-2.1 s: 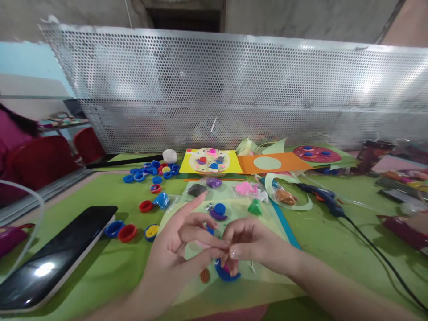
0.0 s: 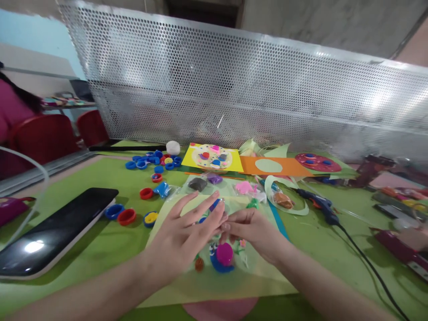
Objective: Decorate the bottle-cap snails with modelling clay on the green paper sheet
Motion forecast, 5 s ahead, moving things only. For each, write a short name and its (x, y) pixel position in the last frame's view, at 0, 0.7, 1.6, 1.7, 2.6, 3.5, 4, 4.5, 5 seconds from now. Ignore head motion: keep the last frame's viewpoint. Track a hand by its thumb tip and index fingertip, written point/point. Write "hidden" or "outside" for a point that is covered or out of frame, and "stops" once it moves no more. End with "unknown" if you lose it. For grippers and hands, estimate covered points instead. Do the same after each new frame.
left hand: (209, 227)/(231, 213) (207, 206)/(205, 188) (209, 208)/(206, 195) (209, 207)/(206, 195) (211, 212)/(207, 199) (211, 213)/(207, 200) (212, 214)/(207, 202) (212, 216)/(207, 199) (212, 219)/(207, 199)
right hand: (218, 228)/(214, 232) (285, 219)/(280, 220) (315, 258)/(286, 224) (322, 264)/(289, 229) (319, 253)/(297, 223) (270, 244)/(266, 225) (267, 255)/(263, 225) (272, 268)/(265, 236) (290, 268)/(279, 233)

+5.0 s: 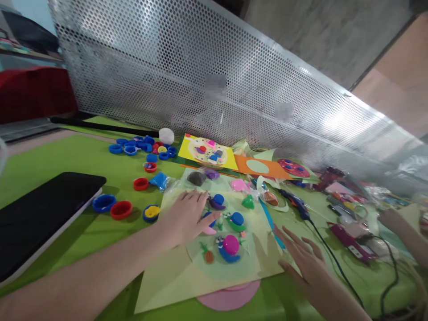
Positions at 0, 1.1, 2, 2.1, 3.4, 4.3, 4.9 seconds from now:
left hand: (218, 213)/(207, 193) (218, 213)/(207, 194) (227, 224)/(228, 199) (231, 227)/(233, 204) (216, 198)/(212, 186) (226, 211)/(221, 195) (229, 202)/(217, 193)
right hand: (280, 256)/(273, 227) (276, 239)/(273, 226) (259, 218)/(254, 202) (246, 213)/(240, 196) (232, 203)/(223, 197) (216, 228)/(218, 224) (224, 212)/(227, 220)

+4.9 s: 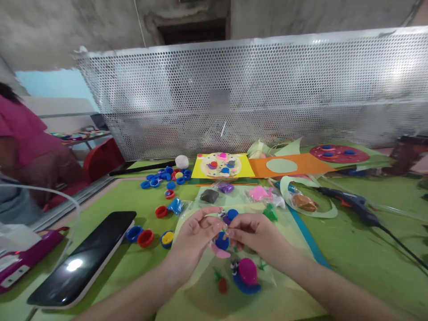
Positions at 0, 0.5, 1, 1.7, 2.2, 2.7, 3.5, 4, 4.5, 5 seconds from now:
left hand: (224, 222)/(219, 212) (218, 210)/(214, 204) (218, 213)/(212, 200) (235, 237)/(229, 212) (245, 272)/(246, 220) (250, 298)/(254, 231) (262, 306)/(259, 237) (253, 285)/(251, 227) (263, 296)/(262, 234) (265, 312)/(269, 249)
right hand: (222, 233)/(230, 242) (262, 183)/(253, 183) (280, 169)/(281, 167) (231, 251)/(222, 210) (229, 256)/(229, 201) (232, 259)/(224, 205) (236, 258)/(223, 211) (237, 253)/(225, 211) (241, 258)/(225, 215) (245, 263)/(223, 216)

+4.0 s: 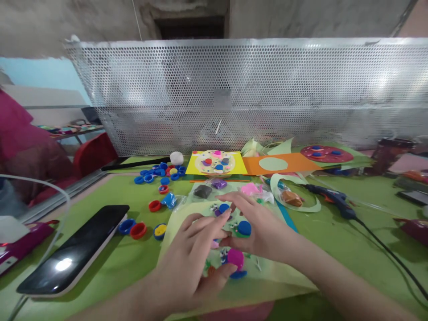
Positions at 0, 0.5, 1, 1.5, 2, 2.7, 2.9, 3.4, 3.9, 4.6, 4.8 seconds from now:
left hand: (235, 267)/(236, 215) (244, 276)/(246, 222) (246, 290)/(251, 235) (245, 289)/(245, 228) (247, 295)/(235, 220) (249, 291)/(238, 223) (253, 302)/(242, 229) (241, 281)/(233, 220) (246, 293)/(239, 230) (250, 293)/(248, 232) (247, 289)/(245, 231)
right hand: (224, 241)/(215, 203) (228, 246)/(214, 207) (231, 250)/(213, 208) (227, 250)/(211, 206) (227, 268)/(209, 205) (228, 251)/(212, 202) (232, 243)/(214, 200) (233, 241)/(216, 199) (236, 243)/(215, 203) (234, 245)/(213, 206) (232, 254)/(211, 211)

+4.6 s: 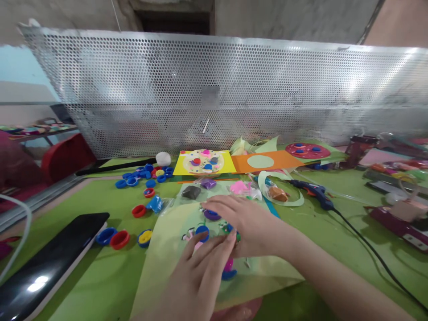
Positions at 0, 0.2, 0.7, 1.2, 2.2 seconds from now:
left hand: (239, 297)/(235, 236) (236, 294)/(233, 234) (226, 293)/(228, 231) (221, 269)/(217, 217) (219, 251)/(201, 207)
right hand: (223, 248)/(201, 210) (222, 258)/(198, 215) (222, 261)/(200, 212) (226, 255)/(205, 206) (218, 274)/(204, 215)

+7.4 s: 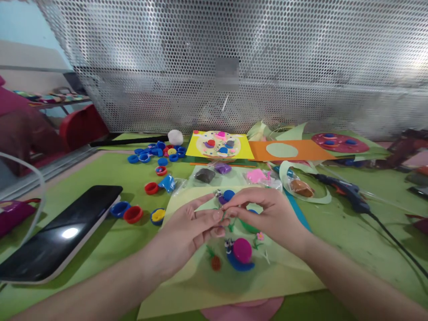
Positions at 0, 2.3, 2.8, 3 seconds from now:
right hand: (228, 209)/(224, 214) (226, 217)/(227, 223) (229, 213)/(225, 219) (231, 213)/(223, 215)

